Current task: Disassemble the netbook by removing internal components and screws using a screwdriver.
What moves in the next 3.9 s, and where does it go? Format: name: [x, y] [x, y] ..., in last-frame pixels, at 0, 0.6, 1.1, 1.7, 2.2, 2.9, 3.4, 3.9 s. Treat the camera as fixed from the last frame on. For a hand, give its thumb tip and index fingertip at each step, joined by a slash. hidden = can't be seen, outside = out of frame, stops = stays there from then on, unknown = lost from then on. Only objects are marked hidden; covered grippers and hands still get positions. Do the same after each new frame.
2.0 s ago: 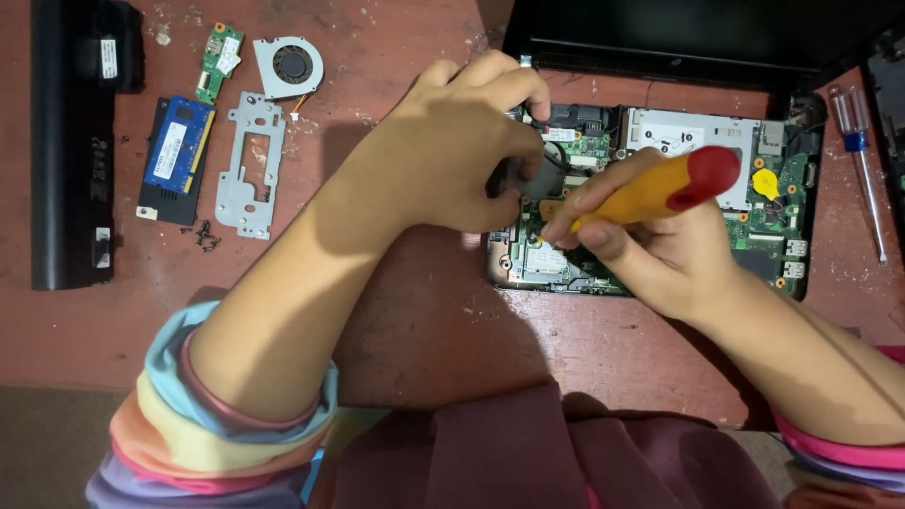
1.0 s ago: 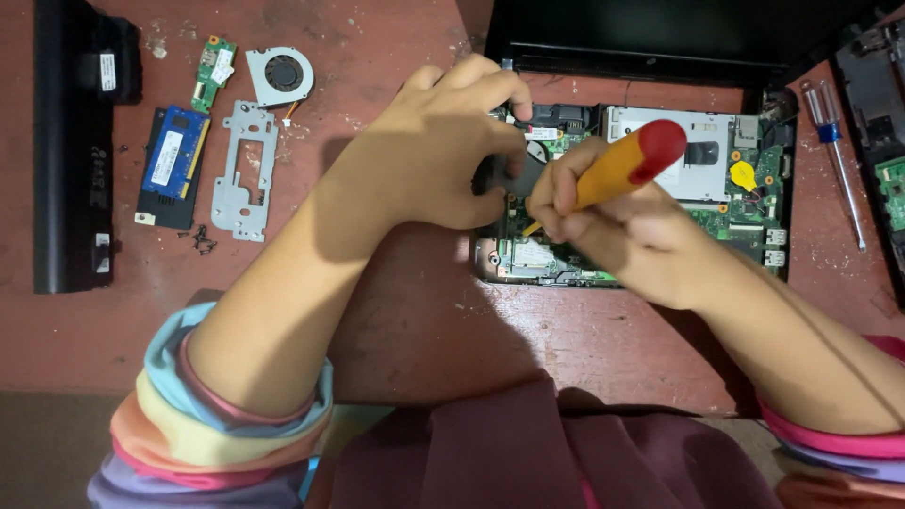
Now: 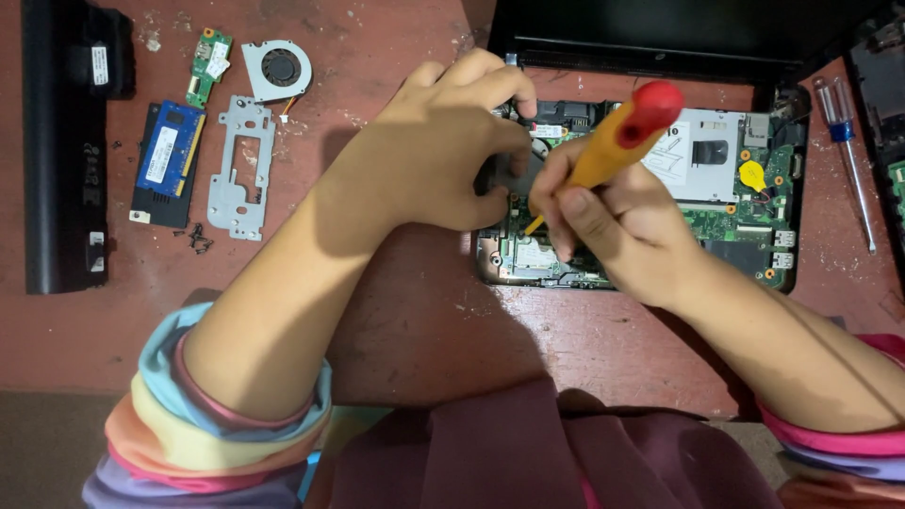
yellow screwdriver with red cap: [605, 154] [607, 204] [580, 178] [596, 197] [584, 189] [610, 209] [587, 188] [611, 178]
left hand: [496, 195]/[501, 180] [493, 197]/[496, 184] [494, 193]/[499, 180] [494, 194]/[510, 176] [497, 197]/[508, 175] [494, 197]/[506, 178] [498, 197]/[504, 177] [504, 245]/[519, 180]
right hand: [563, 193]/[543, 210] [538, 222]/[570, 209] [548, 223]/[529, 206] [542, 239]/[547, 240] [542, 232]/[526, 196] [554, 259]/[568, 249] [557, 224]/[534, 202] [566, 212]/[554, 214]

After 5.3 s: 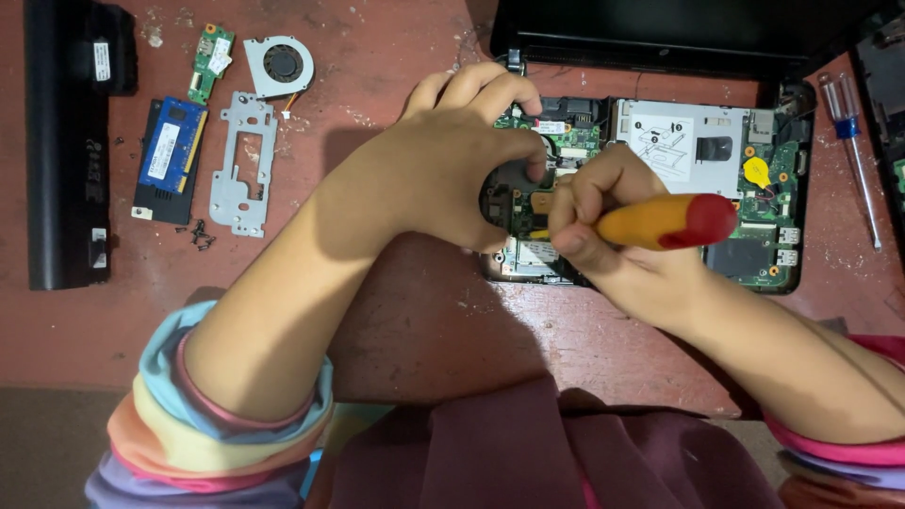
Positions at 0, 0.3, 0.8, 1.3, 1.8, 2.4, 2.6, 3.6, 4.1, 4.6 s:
yellow screwdriver with red cap: [641, 225] [633, 211] [615, 164] [638, 190] [613, 185] [629, 202] [627, 200] [652, 182] [760, 134] [766, 95]
left hand: [492, 243]/[525, 186] [493, 245]/[526, 185] [495, 241]/[527, 182] [494, 245]/[525, 187] [495, 241]/[527, 187] [503, 248]/[521, 232] [504, 229]/[522, 235] [519, 238]/[527, 243] [507, 203]/[509, 209] [486, 137]/[491, 145]
right hand: [561, 238]/[589, 219] [555, 225]/[590, 208] [565, 214]/[568, 159] [558, 233]/[587, 211] [554, 233]/[553, 196] [559, 241]/[579, 231] [558, 237]/[572, 227] [594, 215]/[594, 193] [678, 166]/[710, 135] [687, 116]/[720, 93]

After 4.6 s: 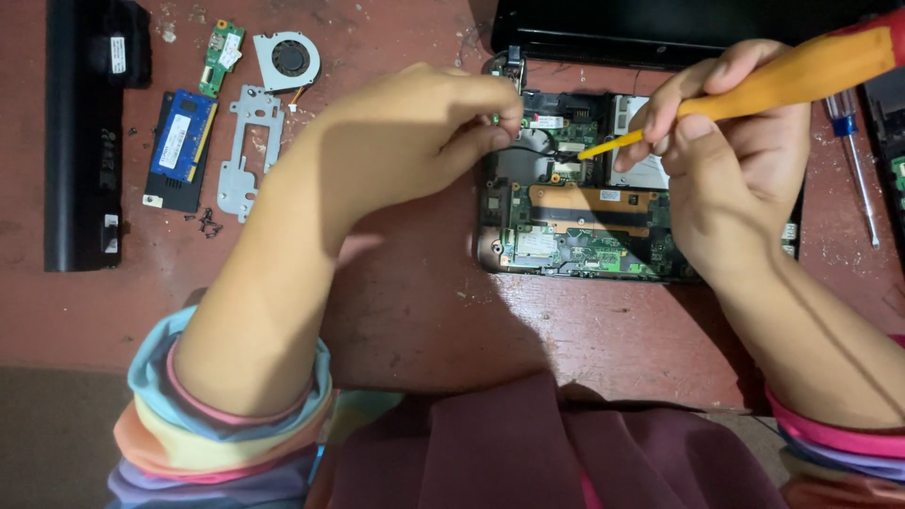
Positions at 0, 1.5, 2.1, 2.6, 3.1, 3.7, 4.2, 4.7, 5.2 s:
yellow screwdriver with red cap: [764, 91] [704, 225] [696, 236] [692, 236] [625, 312] [670, 330] [778, 318] [781, 334] [634, 293]
opened black netbook: [648, 137] [648, 137] [648, 137] [648, 137] [648, 137] [620, 181] [659, 205] [655, 202] [630, 149]
left hand: [490, 133]/[496, 141] [456, 238]/[487, 262] [425, 235]/[474, 225] [398, 202]/[426, 223] [429, 179]/[451, 142] [473, 214]/[543, 169] [518, 190]/[561, 194] [572, 229]/[554, 180] [528, 203]/[513, 143]
right hand: [687, 111]/[720, 89] [705, 230]/[714, 212] [707, 245]/[710, 229] [702, 250]/[710, 234] [564, 356]/[594, 310] [602, 387]/[661, 341] [693, 427]/[677, 300] [676, 406]/[654, 290] [571, 344]/[609, 282]

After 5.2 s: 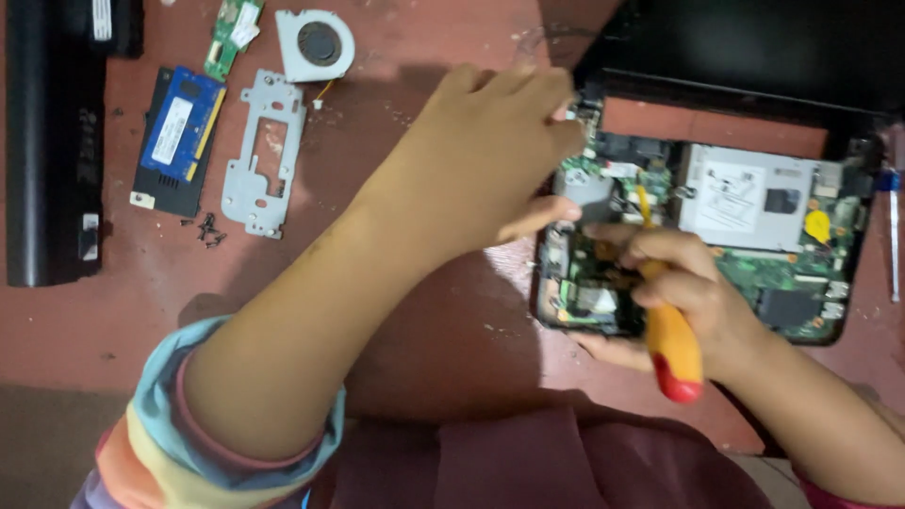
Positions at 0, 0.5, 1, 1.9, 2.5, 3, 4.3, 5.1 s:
yellow screwdriver with red cap: [665, 311] [577, 258] [874, 259] [806, 254] [812, 230] [819, 234] [765, 207] [792, 212]
opened black netbook: [721, 177] [849, 121] stops
left hand: [565, 207]/[560, 142] [521, 190]/[519, 114] [647, 237]/[682, 184] [588, 224]/[584, 203] [591, 223]/[594, 194] [588, 230]/[592, 195] [588, 247]/[557, 205] [588, 244]/[560, 204]
right hand: [589, 353]/[643, 298] [540, 287]/[564, 234] [779, 231]/[822, 238] [732, 272]/[747, 237] [737, 239]/[754, 211] [740, 247]/[758, 215] [717, 241]/[681, 262] [710, 240]/[722, 215]

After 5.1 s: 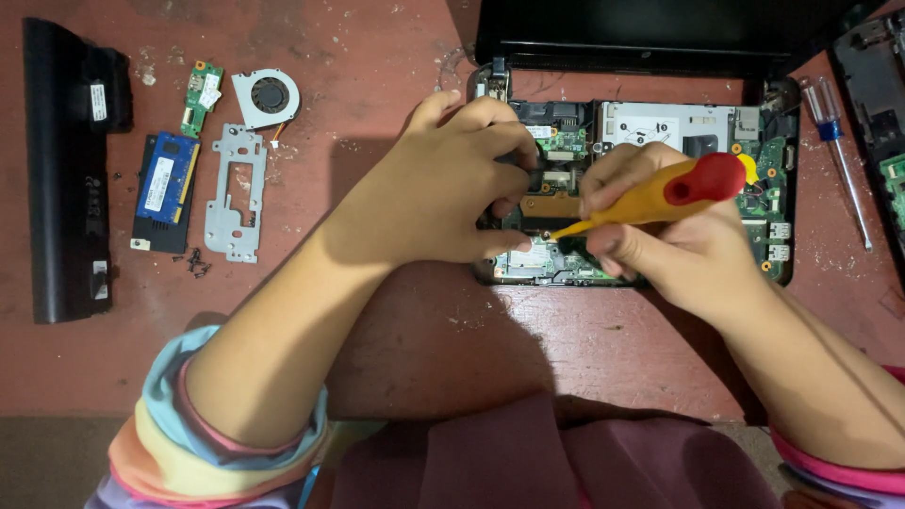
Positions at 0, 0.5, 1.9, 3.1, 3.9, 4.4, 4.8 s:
yellow screwdriver with red cap: [653, 199] [656, 172] [612, 168] [623, 184] [640, 209] [620, 186] [633, 175]
right hand: [595, 233]/[602, 210] [610, 205]/[598, 201] [578, 211]/[539, 179] [587, 219]/[570, 205] [579, 229]/[600, 212] [574, 233]/[590, 172] [587, 206]/[583, 199]

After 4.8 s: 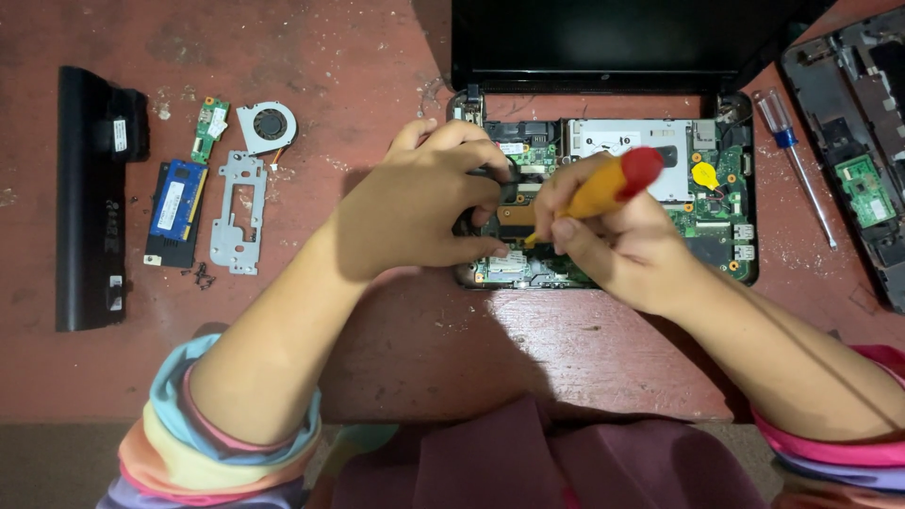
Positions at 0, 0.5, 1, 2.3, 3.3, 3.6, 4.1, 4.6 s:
yellow screwdriver with red cap: [597, 194] [602, 209] [593, 185] [605, 205] [635, 170] [655, 159] [655, 154] [644, 152]
tiny black screw: hidden hidden hidden hidden [532, 239] [530, 232] [422, 207] [327, 186]
left hand: [503, 255]/[467, 229] [504, 257]/[468, 230] [503, 254]/[469, 231] [503, 258]/[467, 228] [504, 257]/[495, 220] [524, 260]/[532, 229] [418, 184]/[414, 184] [296, 185]/[323, 194]
right hand: [557, 222]/[553, 216] [543, 248]/[550, 232] [577, 216]/[550, 217] [564, 227]/[561, 215] [601, 200]/[597, 153] [614, 189]/[621, 135] [620, 178]/[630, 132] [611, 177]/[622, 131]

